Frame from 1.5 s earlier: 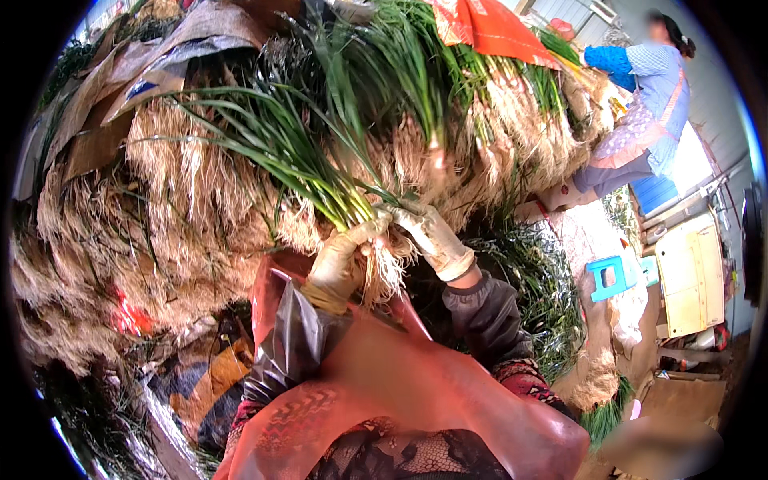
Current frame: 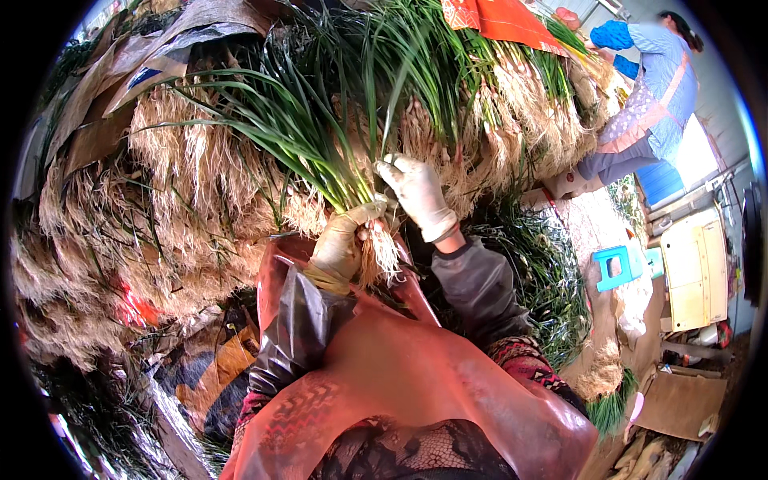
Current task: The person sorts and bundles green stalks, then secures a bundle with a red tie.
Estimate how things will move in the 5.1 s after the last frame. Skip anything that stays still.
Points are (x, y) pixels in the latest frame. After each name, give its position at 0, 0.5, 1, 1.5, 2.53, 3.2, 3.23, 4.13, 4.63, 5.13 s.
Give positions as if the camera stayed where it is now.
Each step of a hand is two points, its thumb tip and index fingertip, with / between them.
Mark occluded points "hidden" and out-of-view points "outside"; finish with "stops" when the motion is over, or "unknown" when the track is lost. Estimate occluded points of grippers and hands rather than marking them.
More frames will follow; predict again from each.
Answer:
thick bunch of green stalks: (326, 174) (324, 173) (342, 176) (324, 176) (311, 169) (327, 180) (329, 178) (330, 167) (325, 159) (338, 175)
left hand: (375, 206)/(386, 202) (355, 212)/(375, 196) (385, 217)/(396, 216) (362, 220)/(371, 216) (351, 211)/(371, 207) (370, 212)/(383, 207) (373, 212)/(386, 208) (372, 204)/(378, 211) (372, 189)/(386, 185) (364, 211)/(382, 206)
right hand: (377, 166)/(378, 162) (431, 164)/(446, 161) (394, 188)/(391, 188) (403, 186)/(397, 181) (415, 246)/(420, 239) (382, 178)/(362, 182) (385, 177)/(368, 182) (375, 162)/(374, 175) (380, 159)/(387, 161) (403, 188)/(396, 157)

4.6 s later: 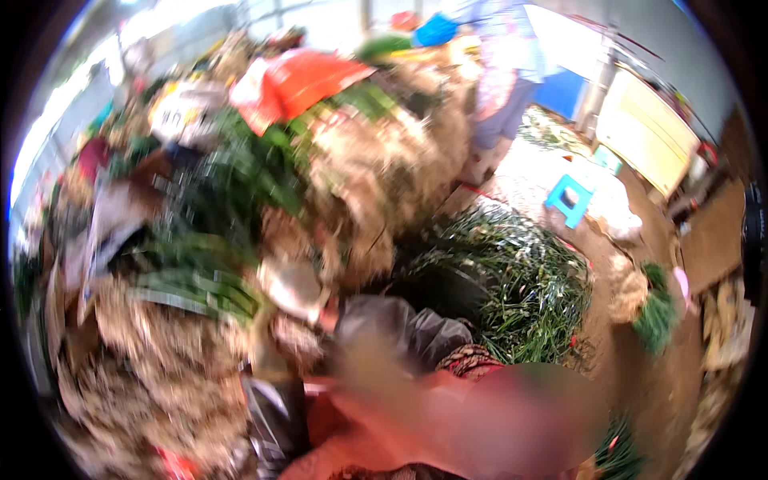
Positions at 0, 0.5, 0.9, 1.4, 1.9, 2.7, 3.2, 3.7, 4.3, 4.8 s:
thick bunch of green stalks: (226, 298) (229, 309) (204, 321) (260, 288) (259, 286) (248, 303) (255, 295) (253, 296) (257, 291) (265, 298)
left hand: (263, 304)/(277, 293) (257, 325)/(271, 314) (232, 339)/(246, 322) (287, 306)/(298, 291) (294, 297)/(303, 290) (284, 310)/(295, 301) (289, 306)/(304, 297) (290, 306)/(300, 300) (295, 302)/(306, 294) (290, 319)/(306, 313)
right hand: (267, 275)/(274, 273) (286, 290)/(269, 270) (335, 308)/(336, 307) (308, 272)/(305, 269) (306, 251)/(312, 252) (299, 275)/(296, 271) (313, 259)/(306, 237) (350, 216)/(339, 215) (338, 226)/(334, 227) (307, 259)/(308, 266)

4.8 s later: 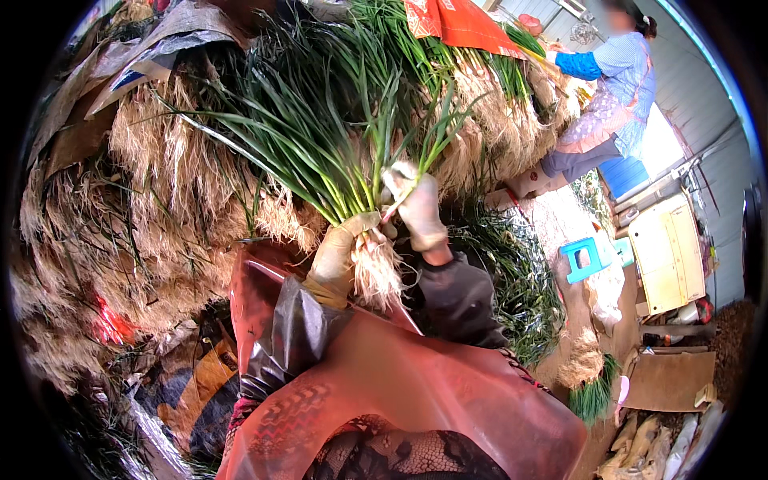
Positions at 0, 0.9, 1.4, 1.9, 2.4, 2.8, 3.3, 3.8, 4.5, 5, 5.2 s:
thick bunch of green stalks: (338, 182) (293, 180) (296, 198) (288, 206) (279, 208) (323, 203) (146, 265) outside outside stops
left hand: (373, 216)/(390, 218) (341, 204)/(357, 200) (341, 227)/(351, 220) (329, 238)/(350, 227) (316, 245)/(330, 245) (373, 225)/(384, 205) outside/(228, 472) outside outside (161, 369)/(163, 369) (139, 323)/(141, 325)
right hand: (396, 168)/(390, 175) (402, 172)/(403, 173) (379, 183)/(367, 183) (392, 203)/(398, 196) (393, 284)/(383, 270) (398, 288)/(415, 232) (316, 252)/(300, 221) (321, 217)/(309, 200) (349, 222)/(343, 211) (322, 239)/(307, 226) (318, 239)/(306, 229)

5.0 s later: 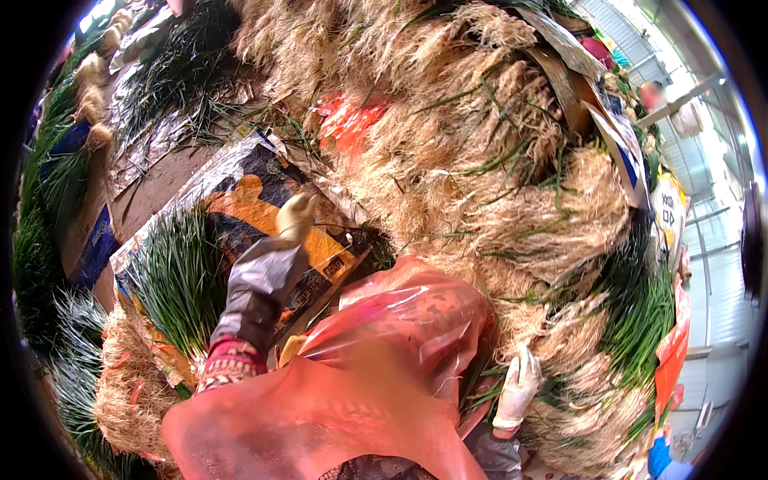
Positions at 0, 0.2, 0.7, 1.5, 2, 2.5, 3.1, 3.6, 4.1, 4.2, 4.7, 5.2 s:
thin bunch of green stalks: hidden hidden hidden hidden hidden hidden hidden hidden (609, 301) (590, 316) (579, 345) (575, 297)
red plastic tie: hidden hidden (376, 113) (223, 321) (228, 313) (249, 277) (351, 316) stops
left hand: (316, 198)/(314, 199) (349, 161)/(345, 162) (378, 112)/(379, 114) (191, 326)/(190, 327) (198, 261)/(201, 263) (195, 288)/(198, 287) (211, 286)/(212, 280) (564, 289)/(570, 282) (583, 323)/(578, 326) (552, 360)/(545, 364) (552, 372)/(543, 386) (551, 321)/(548, 333)
right hand: (517, 361)/(523, 347) (513, 357)/(517, 343) (493, 362)/(496, 353) (490, 349)/(493, 343) (486, 358)/(488, 350) (485, 360)/(487, 352) (495, 377)/(503, 372) (559, 332)/(595, 324) (565, 334)/(578, 326) (551, 336)/(546, 327) (576, 345)/(573, 346) (574, 309)/(565, 308)

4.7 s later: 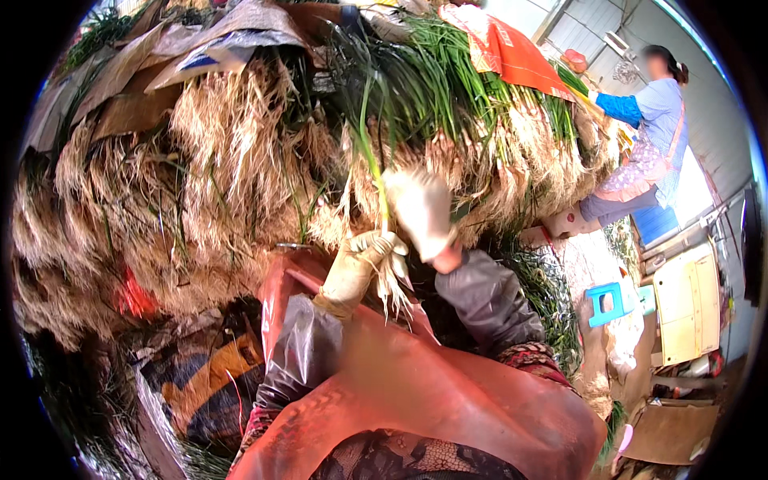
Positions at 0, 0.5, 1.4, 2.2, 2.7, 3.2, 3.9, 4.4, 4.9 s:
thin bunch of green stalks: (378, 186) (316, 171) (353, 184) (292, 181) (351, 193) (349, 207) (355, 211) (331, 199) (339, 179)
left hand: (388, 236)/(403, 250) (324, 214)/(342, 219) (375, 238)/(372, 238) (309, 227)/(325, 218) (373, 226)/(393, 224) (355, 237)/(379, 239) (385, 246)/(396, 244) (358, 231)/(390, 236) (372, 210)/(393, 217)
right hand: (396, 176)/(399, 178) (354, 162)/(351, 170) (376, 205)/(391, 210) (352, 117)/(364, 120) (398, 217)/(382, 204) (447, 145)/(441, 153) (390, 202)/(400, 205) (426, 211)/(436, 207) (420, 160)/(432, 156)

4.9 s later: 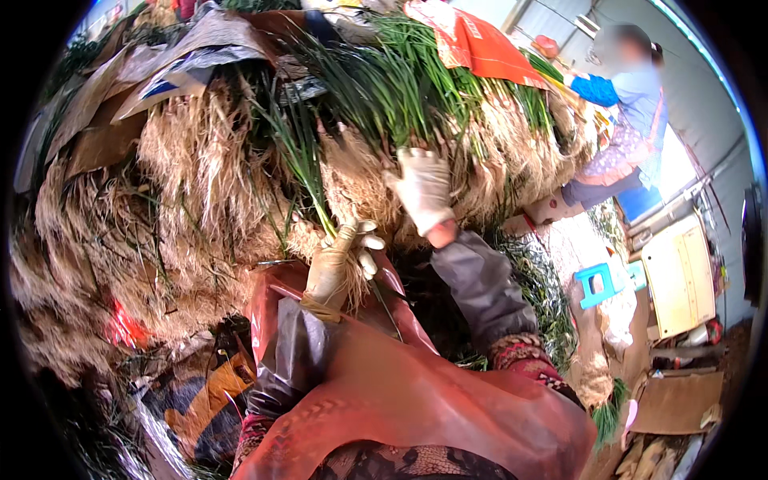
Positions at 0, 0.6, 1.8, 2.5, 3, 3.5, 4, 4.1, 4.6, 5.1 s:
thin bunch of green stalks: (314, 192) (330, 201) (344, 201) (343, 211) (346, 208) (314, 197) (294, 194) (306, 188) (316, 193) (341, 198)
clump of untrimmed green stalks: hidden hidden hidden (398, 113) (398, 113) (398, 113) (414, 87) (390, 110) stops
left hand: (351, 221)/(372, 226) (366, 223)/(379, 224) (361, 237)/(372, 231) (370, 242)/(379, 245) (368, 242)/(384, 241) (352, 238)/(366, 243) (335, 220)/(356, 203) (344, 220)/(360, 207) (348, 217)/(362, 222) (376, 230)/(393, 233)
right hand: (396, 164)/(409, 159) (394, 197)/(393, 198) (405, 210)/(391, 206) (373, 221)/(358, 222) (366, 194)/(367, 191) (408, 210)/(426, 192) (427, 122)/(442, 97) (419, 151)/(426, 117) (414, 136)/(418, 137) (370, 191)/(368, 186)

